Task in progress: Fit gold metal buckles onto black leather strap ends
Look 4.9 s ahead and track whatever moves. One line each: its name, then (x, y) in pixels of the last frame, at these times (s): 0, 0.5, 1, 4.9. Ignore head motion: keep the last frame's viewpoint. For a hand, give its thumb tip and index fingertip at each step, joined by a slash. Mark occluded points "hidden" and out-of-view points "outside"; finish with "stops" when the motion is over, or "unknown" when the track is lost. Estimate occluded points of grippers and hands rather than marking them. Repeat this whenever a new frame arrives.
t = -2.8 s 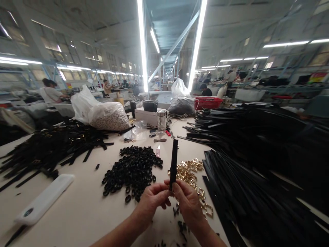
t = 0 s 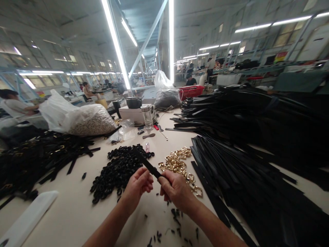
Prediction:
black leather strap with gold buckle: (151, 168) (148, 173) (150, 176) hidden
left hand: (149, 171)/(151, 172) (154, 175)/(156, 172) (156, 177)/(157, 174) unknown
right hand: (160, 177)/(160, 185) (158, 181)/(159, 188) (159, 179)/(162, 188) (199, 171)/(196, 170)

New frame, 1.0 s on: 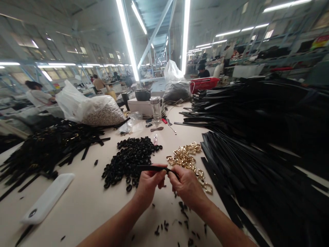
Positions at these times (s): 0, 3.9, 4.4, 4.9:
black leather strap: hidden (201, 166) (166, 169) (169, 174)
right hand: (168, 173)/(171, 182) (210, 168)/(206, 167) (169, 169)/(167, 170) (167, 176)/(168, 176)

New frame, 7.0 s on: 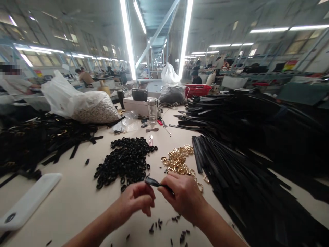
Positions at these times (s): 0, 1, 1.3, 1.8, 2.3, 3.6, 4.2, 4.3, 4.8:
black leather strap: (163, 187) (172, 179) (174, 177) (175, 176) (174, 181) (166, 183) (171, 182) (171, 182) (170, 178)
black keeper loop: hidden hidden (148, 165) (155, 165) (161, 172) (153, 176) (156, 177) (156, 178) (162, 174)
left hand: (155, 201)/(154, 204) (151, 174)/(153, 174) (149, 168)/(149, 168) (156, 165)/(154, 163) (159, 169)/(157, 168) (148, 162)/(156, 161) (146, 160)/(159, 160) (147, 160)/(161, 161) (161, 173)/(160, 168)
right hand: (161, 185)/(165, 190) (166, 177)/(167, 181) (170, 174)/(170, 176) (169, 174)/(169, 176) (167, 177)/(167, 178) (162, 183)/(165, 190) (164, 179)/(165, 185) (164, 180)/(164, 187) (166, 176)/(166, 180)

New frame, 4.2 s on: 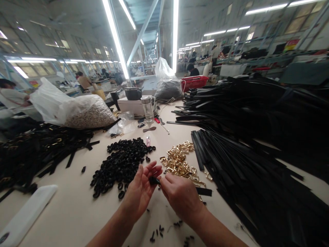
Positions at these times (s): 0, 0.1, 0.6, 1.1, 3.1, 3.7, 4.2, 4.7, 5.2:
black leather strap: (170, 185) (169, 185) (167, 181) (169, 185) hidden (164, 176) (165, 176) (166, 176) (165, 178)
black keeper loop: (153, 180) (153, 181) (159, 177) (163, 182) hidden hidden hidden hidden hidden
gold metal buckle: hidden hidden hidden hidden hidden (151, 170) (152, 173) (152, 172) (161, 178)
left hand: (141, 164)/(156, 162) (142, 164)/(157, 162) (157, 177)/(156, 171) (163, 181)/(162, 186) (159, 161)/(156, 161) (151, 168)/(148, 167) (153, 170)/(150, 169) (153, 171)/(151, 169) (161, 178)/(159, 175)

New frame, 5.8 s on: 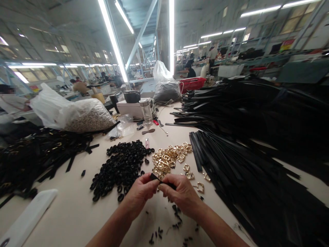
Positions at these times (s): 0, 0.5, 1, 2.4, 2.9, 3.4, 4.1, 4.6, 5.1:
black leather strap: (163, 183) (166, 186) (162, 183) hidden hidden (157, 167) (167, 154) (160, 159) (162, 159)
gold metal buckle: (160, 183) (159, 184) (159, 184) hidden hidden (155, 177) (165, 174) (164, 179) (164, 178)
black keeper loop: hidden hidden hidden hidden hidden hidden hidden (145, 168) (152, 168)
left hand: (160, 181)/(159, 180) (159, 182)/(158, 186) (158, 181)/(154, 183) (152, 191)/(156, 185) (102, 159)/(121, 156) (156, 180)/(157, 177) (142, 168)/(143, 167) (144, 173)/(146, 174) (152, 170)/(151, 165)

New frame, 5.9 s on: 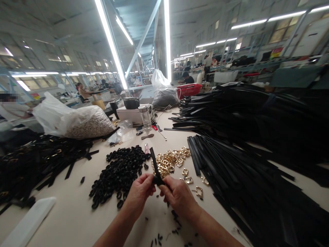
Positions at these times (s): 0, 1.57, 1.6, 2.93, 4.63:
black leather strap: (156, 167) (149, 177) (149, 177) (115, 158) hidden
left hand: (154, 175)/(155, 180) (152, 176)/(156, 178) (152, 176)/(156, 179) (118, 157)/(120, 159) (152, 184)/(156, 180)
right hand: (161, 185)/(162, 190) (160, 187)/(160, 194) (160, 188)/(159, 195) (167, 176)/(166, 177) (198, 160)/(195, 159)

